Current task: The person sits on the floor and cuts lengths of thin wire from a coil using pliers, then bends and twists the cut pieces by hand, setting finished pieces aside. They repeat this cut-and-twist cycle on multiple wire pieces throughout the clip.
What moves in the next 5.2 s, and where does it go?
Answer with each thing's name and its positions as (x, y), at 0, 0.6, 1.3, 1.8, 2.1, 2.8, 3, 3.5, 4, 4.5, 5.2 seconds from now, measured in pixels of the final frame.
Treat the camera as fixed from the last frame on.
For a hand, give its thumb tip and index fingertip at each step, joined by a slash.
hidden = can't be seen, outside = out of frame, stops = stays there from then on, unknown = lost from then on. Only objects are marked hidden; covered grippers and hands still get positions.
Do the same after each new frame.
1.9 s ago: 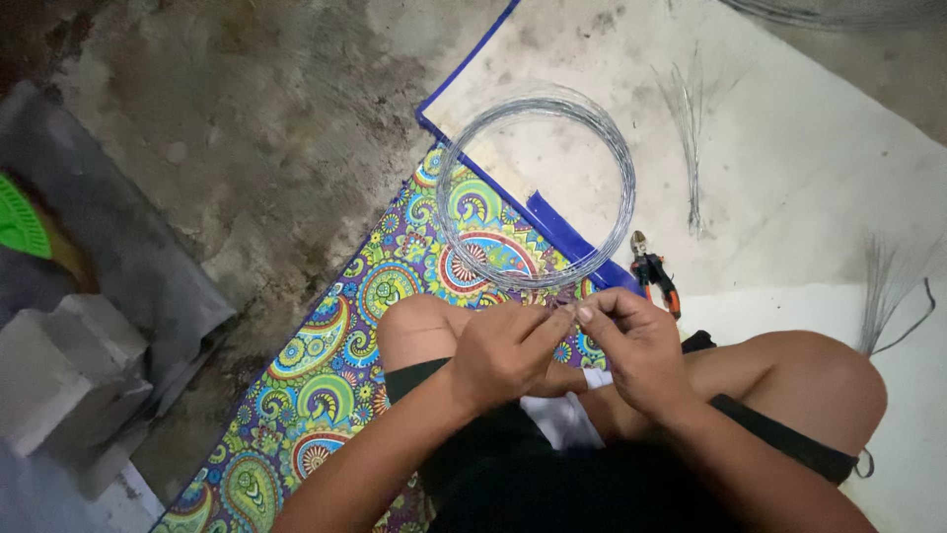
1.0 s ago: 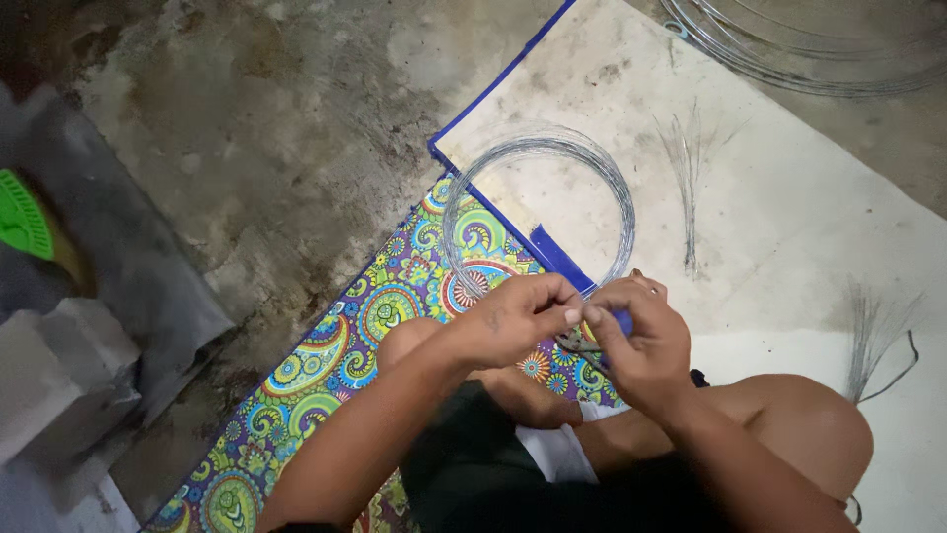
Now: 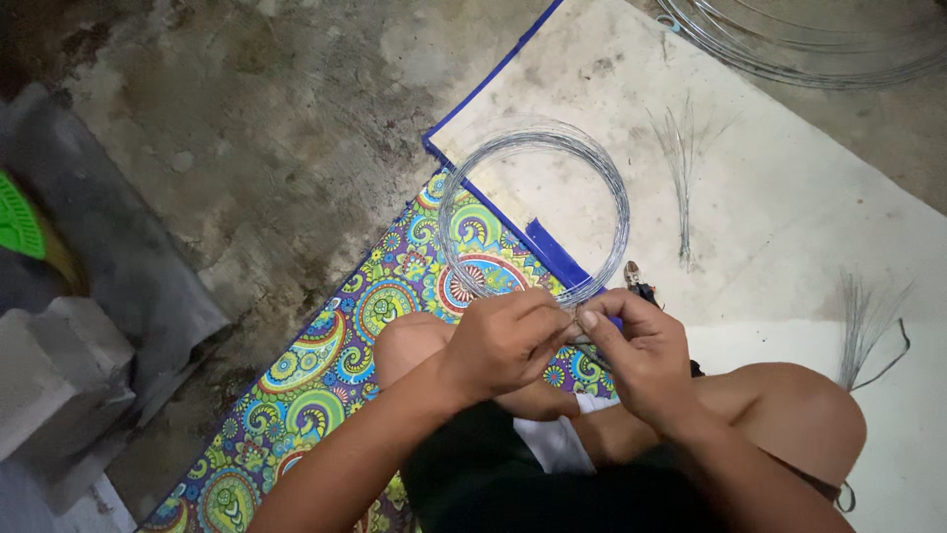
gray steel pliers: (590, 352) (590, 352) (590, 352) (590, 352) (590, 352) (590, 352) (590, 352) (590, 352) (568, 333) (564, 309) (501, 344)
thin wire piece with twisted loop: (574, 315) (569, 347) (583, 335) (584, 329) (583, 329) (588, 304) (588, 314) (507, 296) (518, 242) (579, 290) (587, 334)
left hand: (573, 334)/(568, 325) (562, 352)/(548, 354) (579, 334)/(578, 338) (584, 342)/(574, 330) (574, 326)/(577, 315) (578, 308)/(585, 313) (579, 317)/(583, 323) (516, 271)/(519, 268) (519, 235)/(529, 235) (570, 299)/(579, 304) (586, 342)/(582, 352)
right hand: (588, 317)/(578, 319) (576, 348)/(578, 345) (591, 336)/(595, 335) (595, 330)/(601, 328) (605, 317)/(610, 312) (619, 291)/(606, 303) (616, 305)/(616, 320) (581, 298)/(592, 292) (590, 343)/(595, 331) (610, 326)/(593, 275) (599, 332)/(595, 280)

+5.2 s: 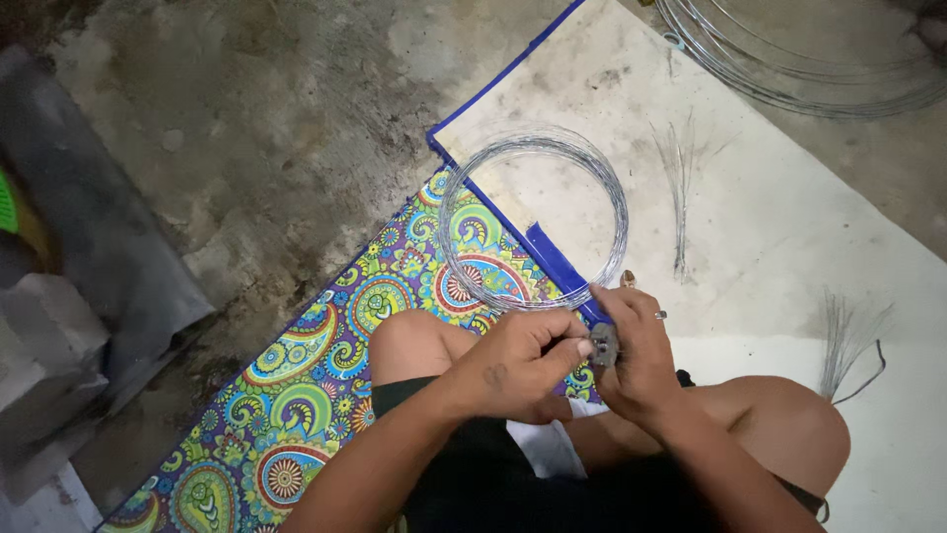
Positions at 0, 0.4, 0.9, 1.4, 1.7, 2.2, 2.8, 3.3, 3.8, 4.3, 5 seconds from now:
gray steel pliers: (604, 346) (609, 348) (614, 353) (614, 345) (615, 348) (613, 346) (611, 345) (610, 338) (604, 326) stops
thin wire piece with twisted loop: (586, 341) (589, 350) (594, 356) (599, 353) (599, 358) (598, 354) (596, 349) (597, 341) (557, 347) (546, 363) (569, 322)
left hand: (586, 348)/(581, 358) (588, 359)/(588, 367) (596, 362)/(597, 369) (596, 357)/(596, 356) (596, 365)/(595, 356) (598, 358)/(593, 354) (587, 364)/(590, 341) (595, 354)/(596, 344) (579, 326)/(590, 342) (578, 333)/(580, 350) (580, 327)/(580, 329)
right hand: (595, 339)/(596, 287) (594, 338)/(600, 289) (593, 342)/(596, 296) (584, 339)/(606, 281) (576, 342)/(599, 283) (577, 338)/(592, 297) (579, 337)/(580, 293) (575, 335)/(590, 291) (599, 328)/(593, 277) (583, 331)/(582, 298) (594, 331)/(582, 292)

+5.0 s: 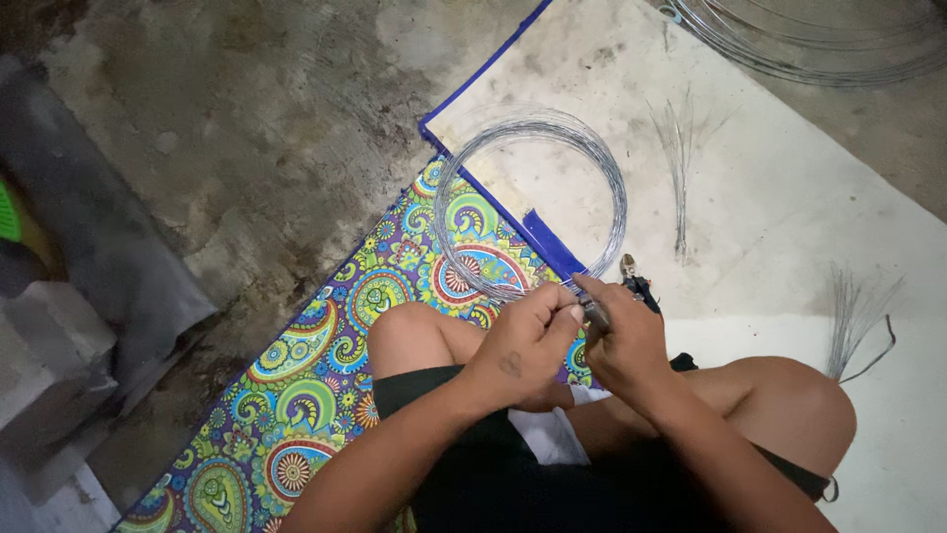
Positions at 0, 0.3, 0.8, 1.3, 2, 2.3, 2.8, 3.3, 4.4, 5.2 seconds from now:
gray steel pliers: (595, 312) (594, 314) (563, 332) stops
thin wire piece with twisted loop: (568, 308) (568, 306) (488, 251) (518, 266) (454, 264) (452, 263) (440, 247) (506, 246) (491, 281) (482, 286)
left hand: (579, 313)/(579, 315) (574, 312)/(575, 316) (479, 210)/(490, 215) (514, 222)/(520, 225) (370, 138)/(387, 139) (346, 127)/(368, 127) (339, 116)/(357, 117) (483, 156)/(501, 167) (456, 185)/(483, 193) (447, 228)/(468, 232)
right hand: (594, 316)/(580, 278) (592, 310)/(577, 273) (562, 343)/(567, 334) (533, 272)/(523, 282) (530, 357)/(523, 363) (522, 363)/(518, 370) (524, 359)/(520, 368) (526, 290)/(501, 293) (520, 325)/(513, 330) (518, 329)/(511, 339)

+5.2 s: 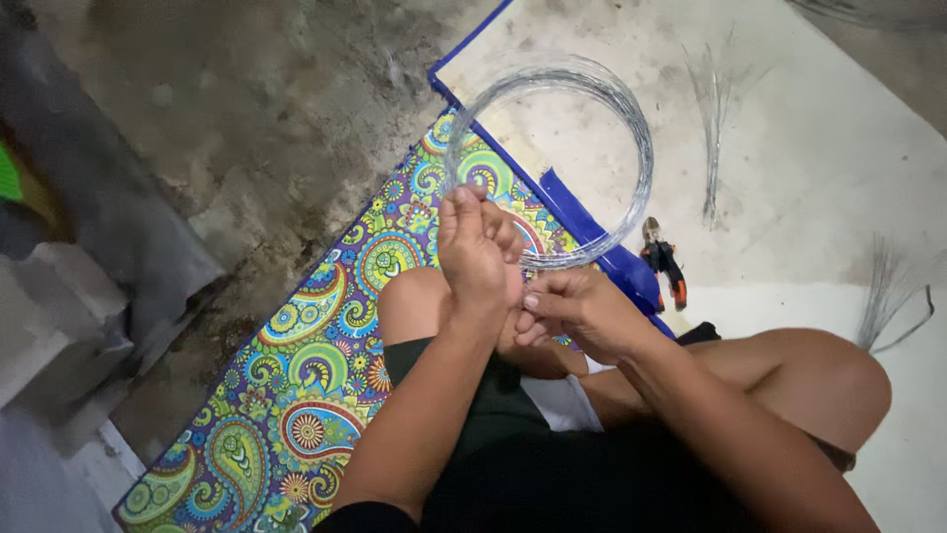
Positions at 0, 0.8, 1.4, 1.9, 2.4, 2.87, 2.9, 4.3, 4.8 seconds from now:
orange and black wire cutters: (661, 259) (661, 259) (661, 259) (661, 259) (655, 255) (605, 279) (596, 291) (579, 314) (579, 313)
thin wire piece with twisted loop: (496, 252) (479, 235) (506, 256) (484, 219) (475, 128) (499, 111) (501, 111) (526, 119) (532, 117)
left hand: (459, 190)/(482, 194) (420, 119)/(431, 111) (476, 165)/(495, 171) (468, 197)/(484, 207) (478, 138)/(494, 145) (491, 123)/(512, 131) (492, 123)/(514, 131) (517, 135)/(539, 150) (523, 134)/(543, 149)
right hand: (532, 297)/(524, 307) (538, 335)/(534, 343) (535, 315)/(531, 325) (552, 259)/(543, 248) (634, 262)/(668, 244) (600, 318)/(585, 281) (595, 333)/(575, 289) (582, 346)/(563, 296) (581, 347)/(565, 298)

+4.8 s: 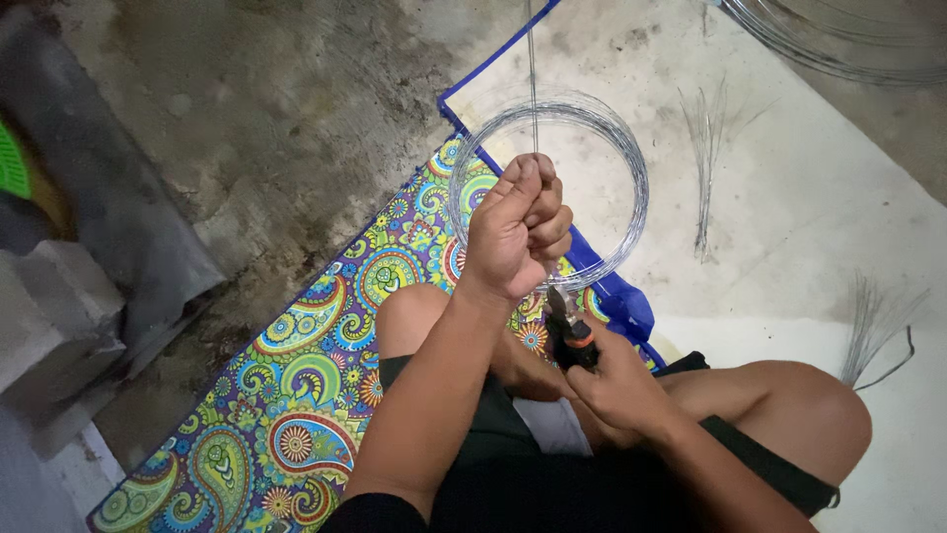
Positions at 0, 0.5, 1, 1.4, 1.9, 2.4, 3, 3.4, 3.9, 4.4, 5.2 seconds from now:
orange and black wire cutters: (573, 336) (573, 337) (574, 336) (589, 316) (651, 294) stops
thin wire piece with twisted loop: (536, 148) (531, 150) (533, 156) (504, 149) (609, 264) (664, 231) (731, 190) (714, 171) (720, 181) (720, 181) hidden
left hand: (526, 162)/(544, 178) (521, 166)/(540, 179) (524, 170)/(543, 184) (501, 165)/(519, 179) (525, 290)/(539, 278) (553, 258)/(578, 228) unknown
right hand: (573, 370)/(559, 321) (573, 369)/(560, 326) (577, 367)/(567, 337) (592, 341)/(587, 313) (643, 236)/(636, 251) (646, 293)/(635, 298) (724, 219)/(720, 217) (686, 207)/(688, 205) (608, 264)/(605, 253) (500, 252)/(514, 235) (495, 284)/(498, 271)

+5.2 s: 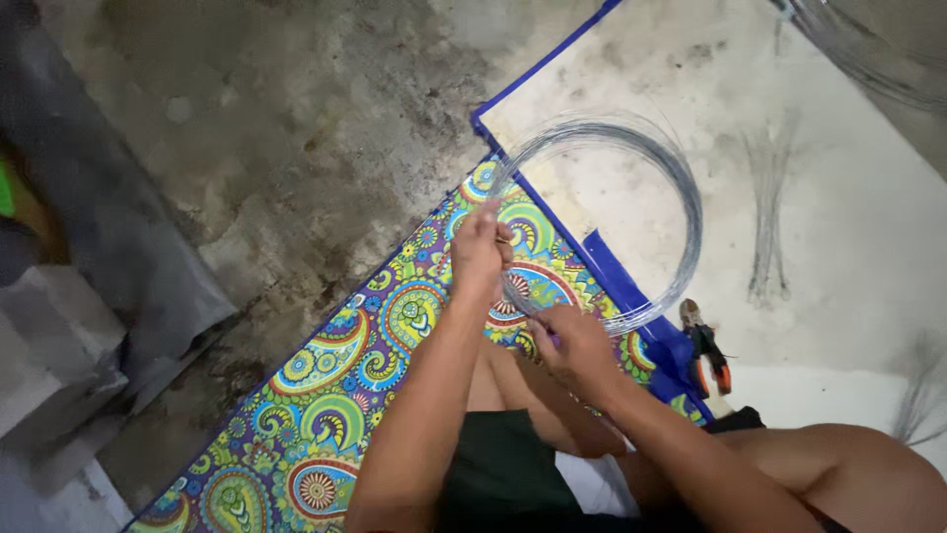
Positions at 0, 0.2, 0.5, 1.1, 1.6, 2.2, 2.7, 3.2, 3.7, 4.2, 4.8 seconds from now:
long thin wire strand: (511, 281) (570, 237) (597, 247) (651, 229) (676, 235) (774, 258) (627, 271) (701, 309) (581, 356) (572, 345) (570, 361)
left hand: (495, 203)/(507, 192) (532, 222)/(546, 193) (548, 271)/(582, 238) (586, 354)/(579, 355) (566, 325)/(575, 314) (592, 379)/(603, 363) (654, 449)/(668, 429) (568, 287)/(583, 290) (461, 242)/(481, 236) (505, 259)/(526, 263) (443, 224)/(467, 228)
right hand: (531, 324)/(534, 309) (588, 328)/(612, 293) (659, 293)/(620, 249) (745, 164)/(739, 149) (821, 140)/(800, 126) outside (632, 294)/(645, 280) (583, 311)/(589, 304) (572, 360)/(564, 356) (568, 346)/(565, 352) (587, 379)/(587, 387)

